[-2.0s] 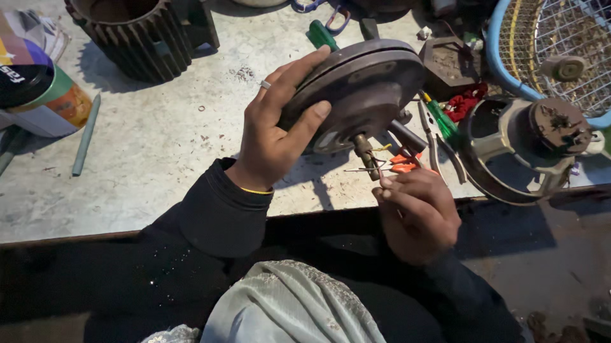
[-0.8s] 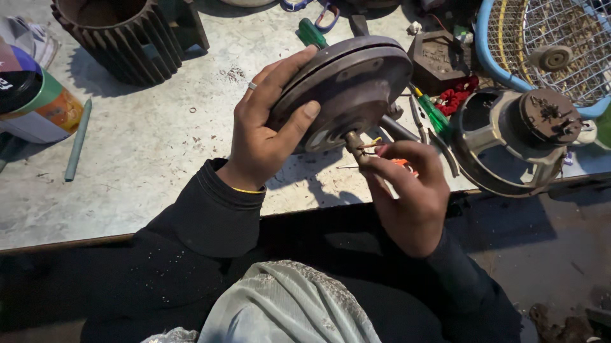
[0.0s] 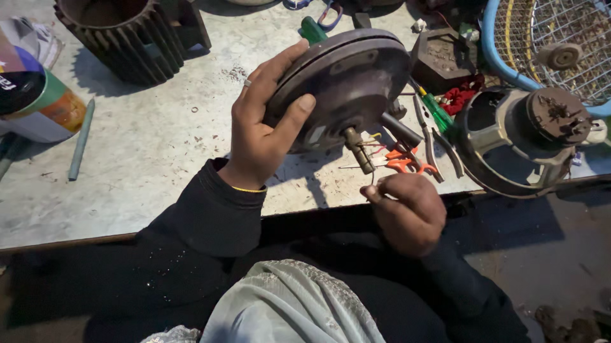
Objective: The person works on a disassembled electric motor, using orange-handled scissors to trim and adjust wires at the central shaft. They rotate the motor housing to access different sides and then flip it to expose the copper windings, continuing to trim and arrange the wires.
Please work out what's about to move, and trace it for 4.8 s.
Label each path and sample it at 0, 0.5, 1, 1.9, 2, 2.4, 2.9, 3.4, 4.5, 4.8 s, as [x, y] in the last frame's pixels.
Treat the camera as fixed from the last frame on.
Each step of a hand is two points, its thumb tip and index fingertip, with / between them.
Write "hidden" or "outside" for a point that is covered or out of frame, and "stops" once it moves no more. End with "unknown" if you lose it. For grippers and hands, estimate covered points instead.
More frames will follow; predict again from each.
round grey fan motor with shaft and wires: [340, 91] [344, 93] [338, 88] [328, 80] [327, 80] [320, 82] [323, 85] [334, 98] [331, 97] [326, 93]
left hand: [309, 99]/[298, 54] [312, 99]/[301, 56] [304, 94]/[295, 45] [290, 80]/[273, 30] [292, 79]/[271, 28] [288, 76]/[264, 30] [285, 83]/[264, 38] [292, 107]/[279, 65] [293, 100]/[278, 60] [286, 93]/[271, 53]
right hand: [365, 191]/[374, 194] [359, 201]/[368, 201] [360, 185]/[372, 195] [392, 148]/[409, 146] [389, 147]/[405, 144] [376, 149]/[393, 143] [354, 187]/[361, 188] [382, 170]/[398, 161] [398, 174]/[402, 152] [392, 179]/[389, 162]

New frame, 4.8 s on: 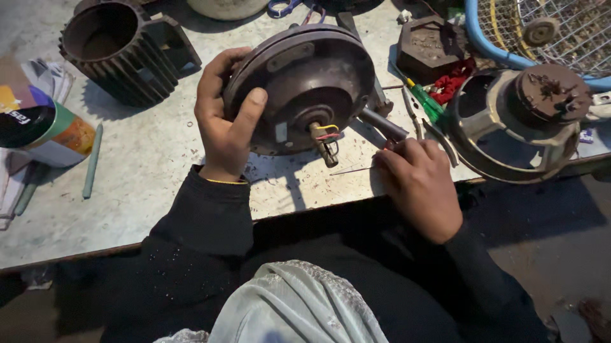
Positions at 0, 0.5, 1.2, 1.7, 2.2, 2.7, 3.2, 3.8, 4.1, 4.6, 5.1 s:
round grey fan motor with shaft and wires: [300, 91] [304, 91] [303, 91] [310, 88] [288, 80] [287, 79] [294, 82] [292, 88] [292, 86] [287, 88] [293, 87]
orange-handled scissors: [379, 163] [384, 160] [367, 182] [370, 186] [363, 176] [361, 158] [364, 156] [374, 114] [421, 107] stops
left hand: [259, 94]/[244, 57] [270, 87]/[251, 51] [269, 91]/[252, 54] [286, 95]/[263, 52] [247, 65]/[236, 38] [242, 66]/[229, 38] [255, 76]/[239, 44] [257, 79]/[241, 44] [259, 80]/[242, 44] [260, 85]/[242, 49] [266, 86]/[249, 49]
right hand: [384, 170]/[380, 153] [388, 168]/[382, 152] [372, 195]/[368, 174] [374, 198]/[370, 181] [365, 189]/[364, 170] [361, 171]/[365, 147] [371, 175]/[372, 151] [366, 125]/[365, 107] [343, 127]/[342, 109] [351, 140]/[343, 124] [346, 131]/[335, 122]

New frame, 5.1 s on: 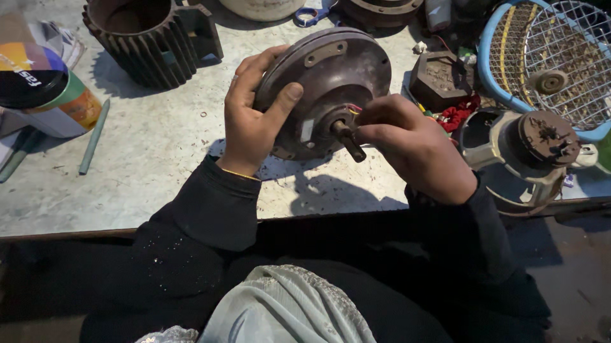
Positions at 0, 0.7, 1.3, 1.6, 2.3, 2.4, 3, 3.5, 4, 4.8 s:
right hand: [368, 142]/[360, 132] [378, 151]/[358, 141] [362, 149]/[360, 129] [362, 145]/[355, 124] [358, 141]/[352, 125] [356, 138]/[353, 122] [352, 139]/[349, 123] [350, 150]/[344, 138] [354, 150]/[351, 141] [350, 159]/[342, 145]

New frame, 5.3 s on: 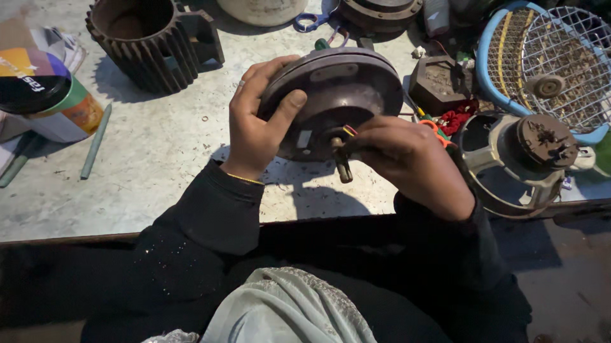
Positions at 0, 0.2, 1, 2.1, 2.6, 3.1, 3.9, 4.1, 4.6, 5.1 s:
round grey fan motor with shaft and wires: [330, 104] [331, 102] [322, 96] [336, 152] [346, 151] [344, 152] [352, 151] [354, 153] [344, 151] [346, 154]
left hand: [303, 93]/[293, 60] [303, 91]/[294, 59] [296, 87]/[283, 55] [328, 120]/[329, 100] [342, 127]/[352, 101] [349, 109]/[345, 115] [361, 100]/[355, 108] [356, 120]/[355, 107] [350, 107]/[354, 98] [358, 111]/[361, 100]
right hand: [357, 157]/[352, 142] [357, 161]/[350, 144] [327, 167]/[371, 105] [351, 140]/[358, 120] [367, 122]/[365, 106] [368, 125]/[375, 98] [354, 144]/[367, 106] [359, 138]/[363, 109] [345, 151]/[362, 116] [351, 139]/[364, 120]

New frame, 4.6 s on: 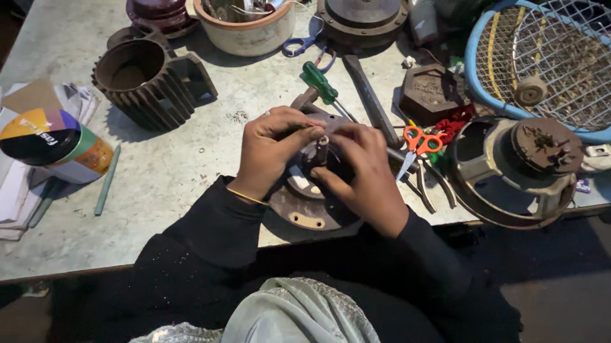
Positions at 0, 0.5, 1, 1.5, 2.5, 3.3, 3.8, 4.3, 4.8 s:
left hand: [317, 133]/[320, 125] [322, 137]/[323, 127] [318, 134]/[320, 129] [318, 130]/[321, 127] [329, 166]/[332, 148] [324, 162]/[330, 142] [328, 162]/[312, 135] [325, 163]/[314, 141] [320, 163]/[318, 140]
right hand: [319, 174]/[332, 139] [324, 162]/[336, 143] [322, 171]/[328, 152] [319, 168]/[327, 148] [365, 153]/[353, 132] [356, 160]/[346, 137] [351, 158]/[340, 146] [349, 151]/[341, 138] [345, 148]/[338, 138]

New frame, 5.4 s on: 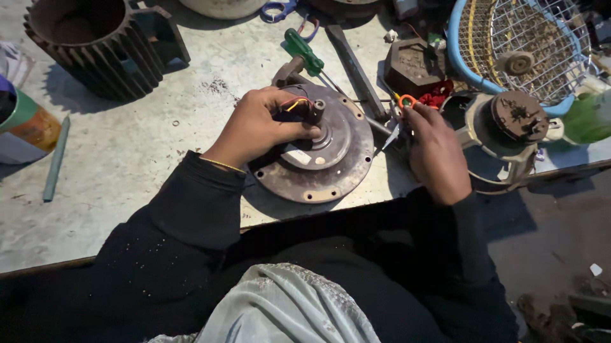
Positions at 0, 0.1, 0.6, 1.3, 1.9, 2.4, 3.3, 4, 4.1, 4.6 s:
round grey fan motor with shaft and wires: [311, 145] [313, 145] [314, 147] [312, 145] [312, 144] [312, 146] [312, 146] [303, 150] [306, 154] [306, 165]
orange-handled scissors: [402, 120] [400, 126] [399, 135] [440, 145] [385, 197] [381, 170] [389, 105] [346, 85] stops
left hand: [315, 135]/[310, 113] [317, 135]/[308, 115] [310, 133]/[320, 107] [311, 136]/[318, 119] [303, 138]/[311, 113] [308, 136]/[315, 113] [305, 106]/[313, 92] [306, 105]/[306, 92] [304, 114]/[311, 97] [307, 129]/[317, 117]
right hand: [421, 139]/[405, 107] [412, 133]/[409, 110] [407, 132]/[400, 121] [449, 163]/[447, 139] [392, 223]/[376, 204] [413, 169]/[370, 186] [393, 118]/[406, 103] [322, 150]/[330, 108] [319, 143]/[330, 107] [330, 149]/[339, 108]

